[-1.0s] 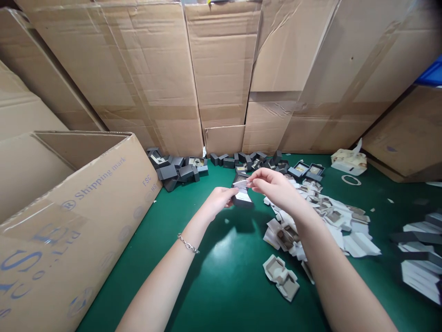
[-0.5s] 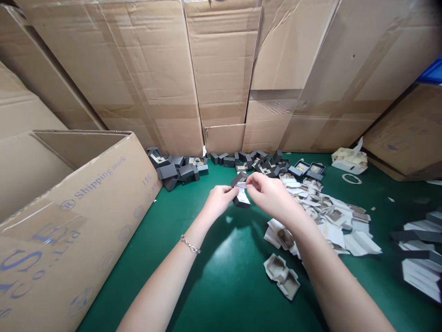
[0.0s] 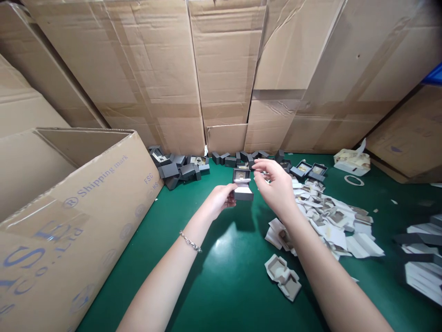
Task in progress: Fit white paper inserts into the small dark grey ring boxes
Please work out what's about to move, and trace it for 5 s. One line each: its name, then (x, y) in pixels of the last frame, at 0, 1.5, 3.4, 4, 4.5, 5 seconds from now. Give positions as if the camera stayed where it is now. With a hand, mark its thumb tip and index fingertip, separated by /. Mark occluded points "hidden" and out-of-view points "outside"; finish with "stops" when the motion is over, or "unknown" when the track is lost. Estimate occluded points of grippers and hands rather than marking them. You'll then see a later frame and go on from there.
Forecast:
dark grey ring box: (188, 171) (188, 171) (188, 171) (188, 171) (193, 163) (219, 178)
left hand: (239, 186)/(240, 191) (243, 186)/(245, 192) (180, 172)/(180, 166) (196, 174)/(193, 162) (198, 167)/(186, 153) (213, 173)/(221, 180)

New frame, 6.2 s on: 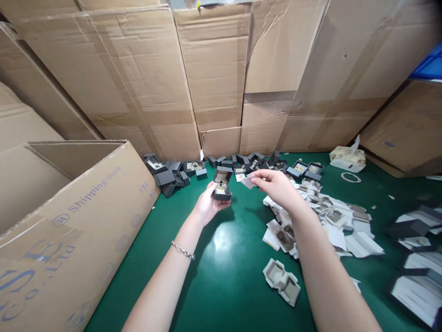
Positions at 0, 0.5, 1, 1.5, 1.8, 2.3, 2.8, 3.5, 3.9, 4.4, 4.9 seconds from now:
dark grey ring box: (222, 185) (224, 187) (225, 186) (230, 187) (230, 187) (231, 187) (227, 186) (232, 195) (233, 198) (233, 197) (230, 195)
small white lid insert: (248, 183) (228, 179) (227, 177) (228, 181) (228, 184) (229, 184) (225, 184) (232, 189) stops
left hand: (216, 183)/(223, 182) (218, 183)/(231, 186) (218, 183)/(229, 187) (224, 185)/(229, 179) (224, 185)/(229, 179) (226, 185)/(230, 180) (226, 187)/(228, 182) (236, 199)/(240, 194) (237, 203)/(241, 199) (235, 206)/(239, 202) (232, 199)/(234, 194)
right hand: (252, 179)/(248, 179) (240, 183)/(231, 183) (234, 185)/(228, 184) (232, 190)/(228, 193) (231, 191)/(229, 195) (233, 193)/(230, 196) (233, 195)/(224, 198) (229, 192)/(228, 188) (230, 191)/(229, 189) (233, 188)/(233, 189) (236, 192)/(231, 176)

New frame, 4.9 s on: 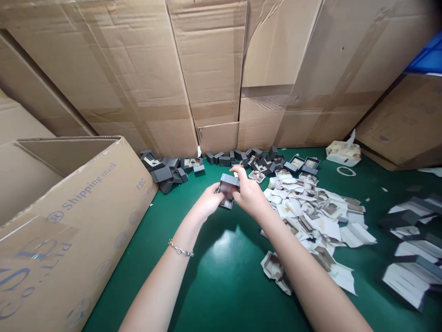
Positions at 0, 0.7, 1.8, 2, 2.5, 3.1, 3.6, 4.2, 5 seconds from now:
dark grey ring box: (228, 190) (224, 192) (223, 193) (226, 201) (225, 206) stops
folded white paper insert: hidden hidden (255, 176) (247, 177) (246, 177) (246, 177) (240, 183) (232, 187) (224, 181)
left hand: (229, 194)/(231, 189) (224, 193)/(227, 192) (222, 188)/(227, 191) (226, 196)/(226, 202) (223, 189)/(222, 188) (233, 188)/(232, 183) (240, 199)/(230, 168) (238, 195)/(232, 181) (232, 187)/(226, 177)
right hand: (233, 187)/(229, 171) (266, 198)/(266, 189) (254, 169)/(253, 164) (255, 165)/(250, 162) (253, 165)/(249, 161) (251, 165)/(239, 163) (242, 169)/(238, 166) (236, 174)/(230, 176) (250, 191)/(248, 182)

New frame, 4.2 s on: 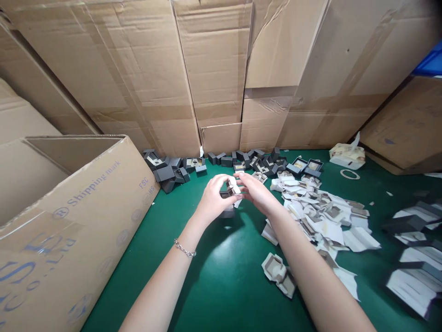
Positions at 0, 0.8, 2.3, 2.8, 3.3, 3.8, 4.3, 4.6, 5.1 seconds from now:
folded white paper insert: (234, 188) (227, 182) (224, 188) (224, 214) (223, 219) (225, 217) (227, 211) (224, 213) (227, 220)
left hand: (239, 196)/(234, 181) (234, 187)/(228, 177) (219, 179)/(232, 184) (226, 226)/(227, 220) (225, 232)/(228, 226) (227, 229)/(232, 223) (229, 221)/(231, 215) (220, 225)/(231, 212) (231, 240)/(232, 223)
right hand: (238, 175)/(232, 177) (252, 192)/(249, 183) (223, 199)/(218, 174) (227, 222)/(217, 219) (228, 229)/(229, 229) (227, 226)/(231, 227) (228, 212)/(228, 216) (230, 215)/(224, 211) (237, 221)/(234, 224)

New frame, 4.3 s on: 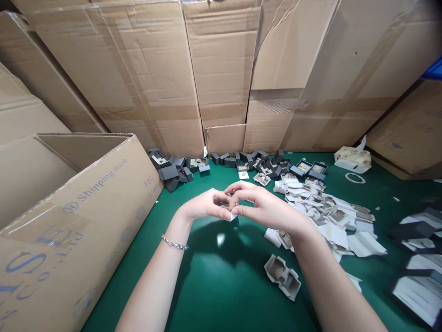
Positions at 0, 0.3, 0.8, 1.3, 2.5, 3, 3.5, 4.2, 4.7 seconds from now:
dark grey ring box: (230, 210) (230, 210) (230, 210) (230, 210) (230, 210) (226, 201) (223, 194) (226, 188) (223, 191)
folded white paper insert: (231, 210) (228, 212) (231, 220) (230, 210) (240, 175) (254, 169) (253, 170) (241, 176) (228, 184)
left hand: (233, 221)/(235, 215) (224, 224)/(235, 212) (235, 239)/(236, 222) (237, 224)/(238, 211) (226, 182)/(232, 185) (248, 212)/(238, 185) (222, 202)/(208, 171) (221, 174)/(207, 159) (219, 173)/(207, 158)
right hand: (232, 211)/(232, 216) (234, 215)/(228, 210) (241, 221)/(238, 224) (240, 209)/(236, 212) (238, 183)/(237, 169) (260, 163)/(253, 163) (257, 164)/(254, 164) (237, 180)/(240, 169) (225, 192)/(227, 176)

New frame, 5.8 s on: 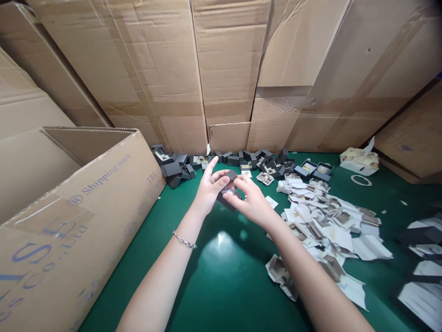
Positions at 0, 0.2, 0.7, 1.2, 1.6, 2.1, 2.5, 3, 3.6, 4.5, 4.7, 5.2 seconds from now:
dark grey ring box: (229, 189) (228, 188) (227, 189) (227, 190) (220, 185) (221, 187) (232, 171) (227, 179) (225, 183) (225, 182) (227, 182) (231, 183)
folded white paper insert: (229, 191) (228, 191) (227, 192) (228, 193) (221, 192) (220, 186) (233, 177) hidden hidden hidden hidden hidden
left hand: (228, 176)/(216, 157) (229, 176)/(217, 157) (229, 176)/(218, 157) (229, 177)/(218, 157) (220, 171)/(212, 156) (214, 168)/(215, 157) (234, 177)/(237, 172) (231, 176)/(233, 169) (231, 178)/(230, 177) stops
right hand: (225, 195)/(226, 193) (227, 194)/(224, 194) (227, 193)/(227, 196) (226, 196)/(223, 196) (217, 201)/(214, 190) (226, 198)/(215, 187) (242, 190)/(229, 172) (238, 179)/(237, 171) (234, 184)/(234, 176) (234, 191)/(230, 186) (234, 191)/(233, 194) (235, 193)/(234, 195)

